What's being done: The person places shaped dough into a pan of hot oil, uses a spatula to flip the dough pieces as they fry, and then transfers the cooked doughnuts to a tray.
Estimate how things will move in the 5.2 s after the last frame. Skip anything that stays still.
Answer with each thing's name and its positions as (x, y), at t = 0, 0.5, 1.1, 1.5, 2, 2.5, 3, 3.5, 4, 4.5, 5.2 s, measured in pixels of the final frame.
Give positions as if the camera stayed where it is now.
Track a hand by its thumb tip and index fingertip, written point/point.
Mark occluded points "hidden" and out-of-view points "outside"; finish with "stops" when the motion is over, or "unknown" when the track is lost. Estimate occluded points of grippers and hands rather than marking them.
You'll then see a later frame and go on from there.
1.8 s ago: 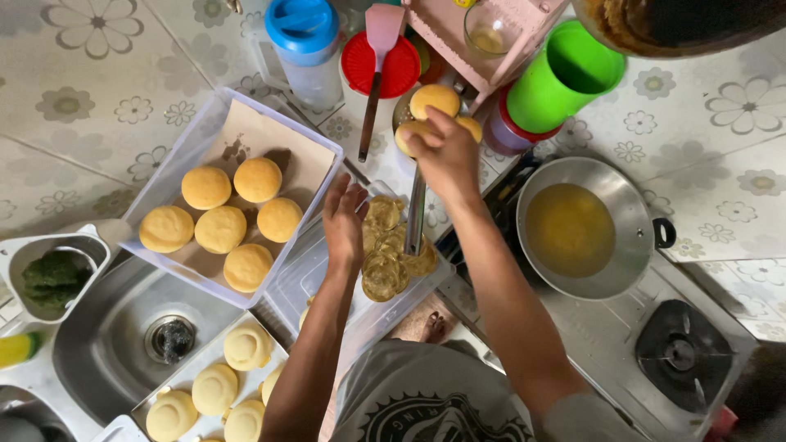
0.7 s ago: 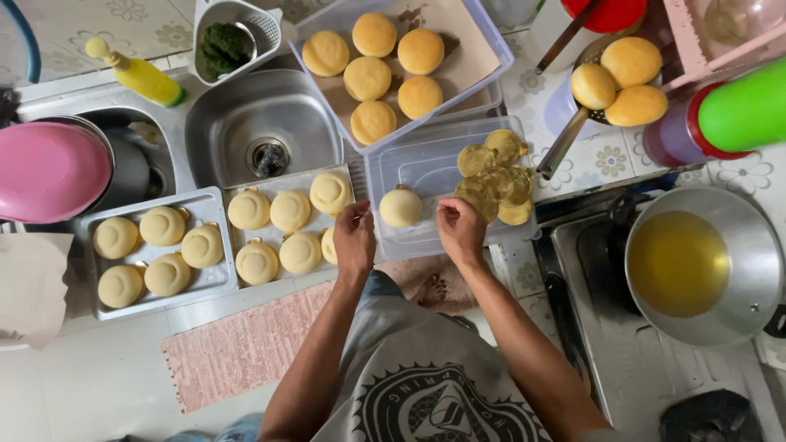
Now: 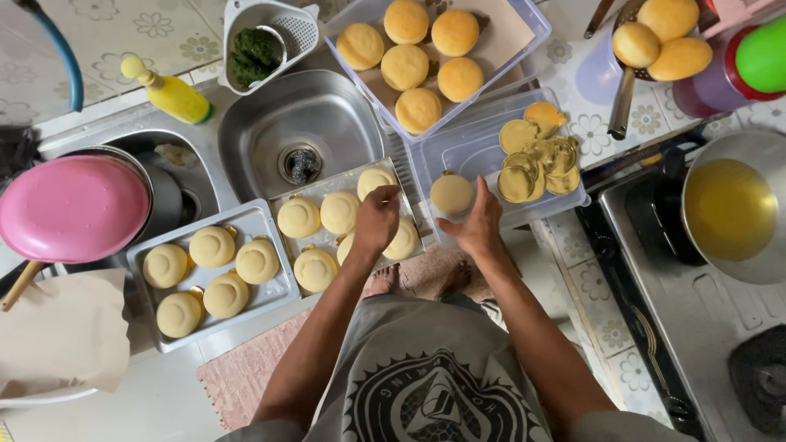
round raw dough piece: (451, 194) (450, 197) (448, 201) (458, 198) (465, 192) (473, 186) (563, 207) (754, 234) (746, 235) (737, 227) (737, 227)
round gold and white liner: hidden hidden hidden hidden hidden hidden hidden hidden (769, 232) outside (539, 177)
left hand: (394, 197)/(398, 187) (438, 178)/(445, 168) (444, 177)/(444, 175) (444, 209)/(432, 198) (437, 202)/(439, 207) (447, 208)/(452, 210) (517, 219)/(520, 213) (645, 247)/(644, 239) (642, 247)/(638, 241) (663, 253)/(662, 251) (530, 205)/(524, 190)
right hand: (437, 223)/(481, 176) (436, 220)/(478, 181) (447, 219)/(483, 178) (467, 220)/(473, 217) (450, 203)/(450, 205) (467, 203)/(469, 200) (553, 229)/(558, 229) (760, 259)/(759, 258) (762, 247)/(766, 256) (783, 237)/outside (547, 192)/(542, 194)

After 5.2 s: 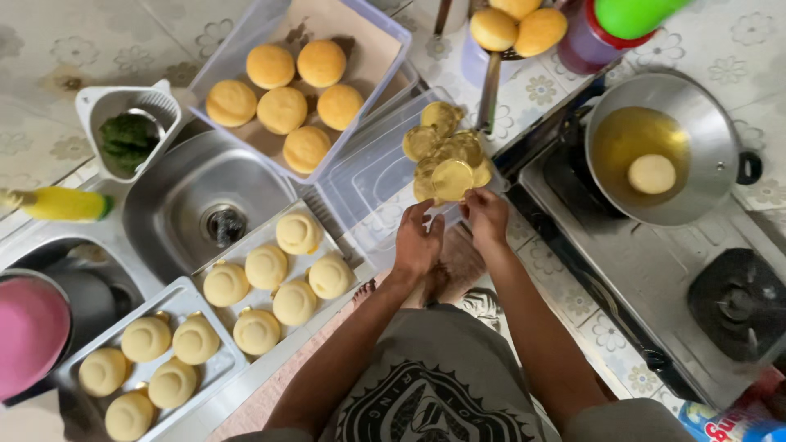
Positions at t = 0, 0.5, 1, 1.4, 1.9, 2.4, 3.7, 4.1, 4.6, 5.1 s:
round raw dough piece: (329, 276) (329, 276) (329, 276) (329, 276) (331, 282) (341, 280) (338, 277) (330, 274) (508, 220) (675, 173)
left hand: (438, 217)/(431, 201) (334, 262)/(335, 254) (321, 320)/(330, 318) (313, 330)/(324, 327) (373, 318)/(375, 301) (381, 309)/(371, 286) (360, 313)/(356, 297) (355, 323)/(354, 300) (445, 239)/(449, 221) (642, 155)/(647, 145)
right hand: (467, 189)/(463, 192) (370, 222)/(370, 217) (327, 254)/(325, 250) (319, 255)/(320, 255) (318, 267)/(312, 267) (317, 268)/(329, 266) (322, 256)/(321, 259) (326, 245)/(324, 246) (541, 206)/(531, 193) (711, 165)/(702, 163)

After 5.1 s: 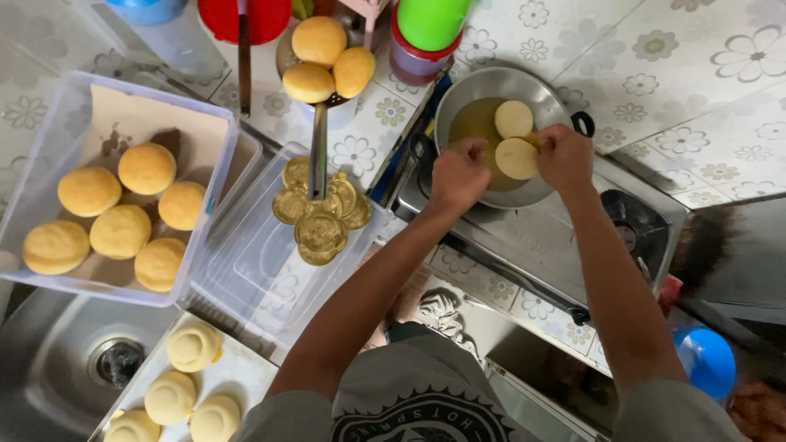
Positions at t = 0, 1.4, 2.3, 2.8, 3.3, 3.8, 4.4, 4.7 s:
round raw dough piece: (517, 158) (505, 160) (511, 159) (500, 168) (484, 163) stops
round gold and white liner: hidden (507, 150) (508, 151) (502, 159) (507, 148) (401, 227) (290, 226) (293, 227)
left hand: (479, 156)/(482, 144) (496, 141)/(490, 146) (498, 144)/(483, 141) (492, 144)/(480, 141) (489, 135)/(482, 136) (372, 237)/(368, 230) (227, 390)/(230, 379) (157, 368)/(163, 350)
right hand: (546, 137)/(539, 137) (534, 145)/(529, 142) (543, 149)/(542, 145) (525, 153)/(529, 146) (526, 144)/(535, 138) (420, 229)/(420, 219) (285, 269)/(275, 264) (222, 366)/(233, 354)

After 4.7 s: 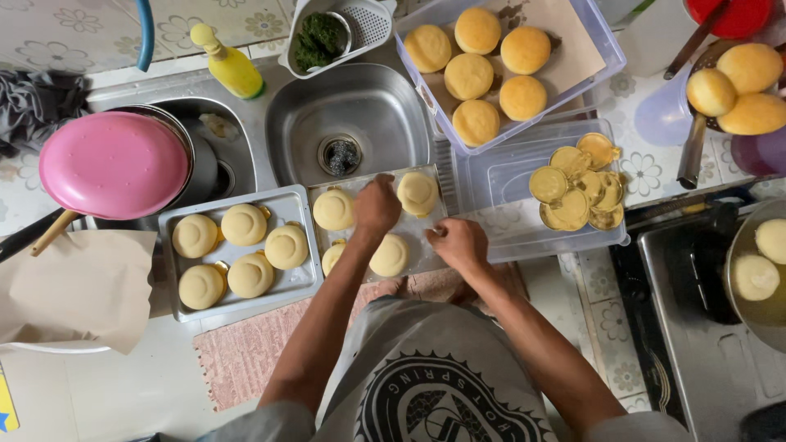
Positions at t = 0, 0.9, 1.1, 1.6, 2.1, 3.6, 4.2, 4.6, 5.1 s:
round raw dough piece: (418, 193) (417, 196) (417, 197) (414, 196) (418, 195) outside outside outside outside
left hand: (390, 191)/(395, 183) (402, 178)/(405, 169) (402, 179)/(405, 171) (399, 176)/(406, 174) (405, 178)/(410, 178) outside outside outside outside
right hand: (426, 231)/(435, 231) (425, 220)/(428, 218) (418, 222)/(428, 217) (420, 218)/(425, 216) (428, 213)/(433, 206) outside outside outside outside

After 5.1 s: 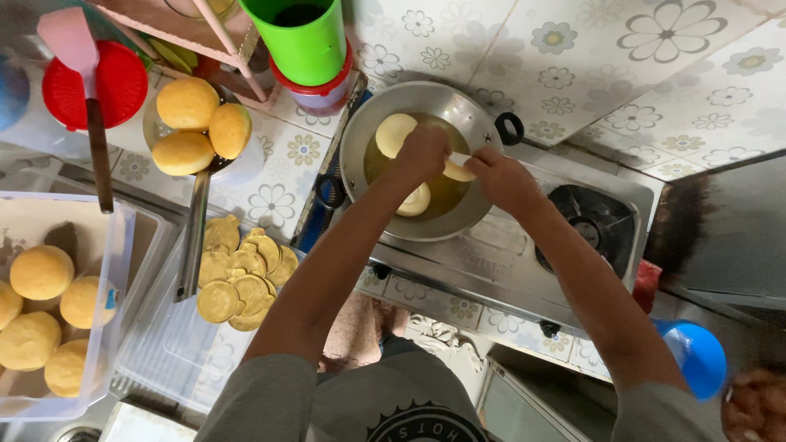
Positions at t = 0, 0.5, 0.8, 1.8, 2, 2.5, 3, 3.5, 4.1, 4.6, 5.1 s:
round gold and white liner: (459, 158) (462, 153) (476, 148) (235, 289) (235, 289) (235, 289) (235, 289) hidden hidden hidden hidden
shallow silver metal tray: (142, 426) (142, 426) (142, 426) (142, 426) (142, 426) outside outside (234, 362) (274, 265) (256, 255) (230, 275)
left hand: (445, 159)/(444, 156) (448, 156)/(448, 151) (451, 155)/(459, 130) outside outside outside outside outside (198, 295)/(205, 289) (202, 278)/(197, 268) (179, 321)/(181, 306)
right hand: (476, 169)/(473, 168) (480, 169)/(475, 161) (504, 154)/(492, 145) (219, 380)/(213, 379) (196, 411)/(200, 402) (203, 404)/(210, 397) (216, 390)/(218, 386) (301, 318)/(302, 313) (320, 313)/(330, 306) (291, 306)/(310, 296) (274, 309)/(285, 304)

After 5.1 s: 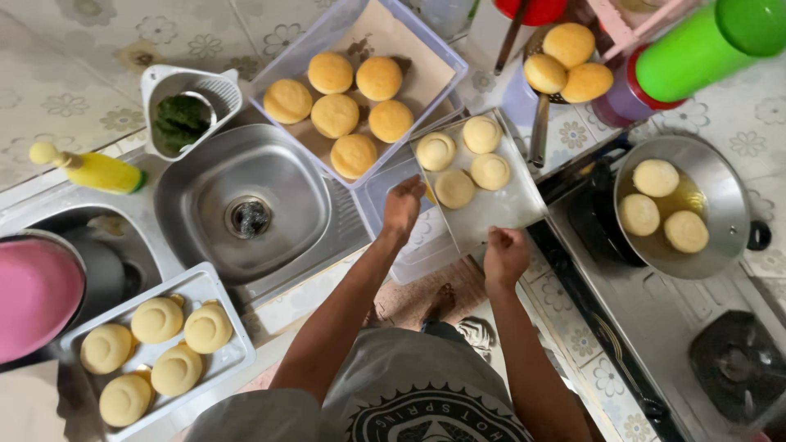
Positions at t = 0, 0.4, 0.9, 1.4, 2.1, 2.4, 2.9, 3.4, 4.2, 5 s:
blue-grey baking tray: (156, 351) (156, 351) (156, 351) (153, 347) (186, 335) (216, 315) (309, 279) (371, 274) (387, 229) (392, 229)
left hand: (426, 185)/(422, 176) (330, 235)/(331, 226) (196, 339)/(205, 330) (195, 384)/(174, 402) (210, 385)/(207, 388) (220, 373)/(216, 372) (269, 321)/(267, 313) (323, 303)/(322, 295) (348, 259)/(343, 251) (333, 238)/(321, 232)
right hand: (493, 229)/(498, 233) (379, 236)/(380, 235) (246, 282)/(246, 281) (172, 283)/(166, 285) (212, 268)/(204, 267) (266, 257)/(259, 252) (376, 267)/(375, 258) (431, 281)/(432, 271) (458, 257)/(460, 245) (596, 169)/(596, 172)

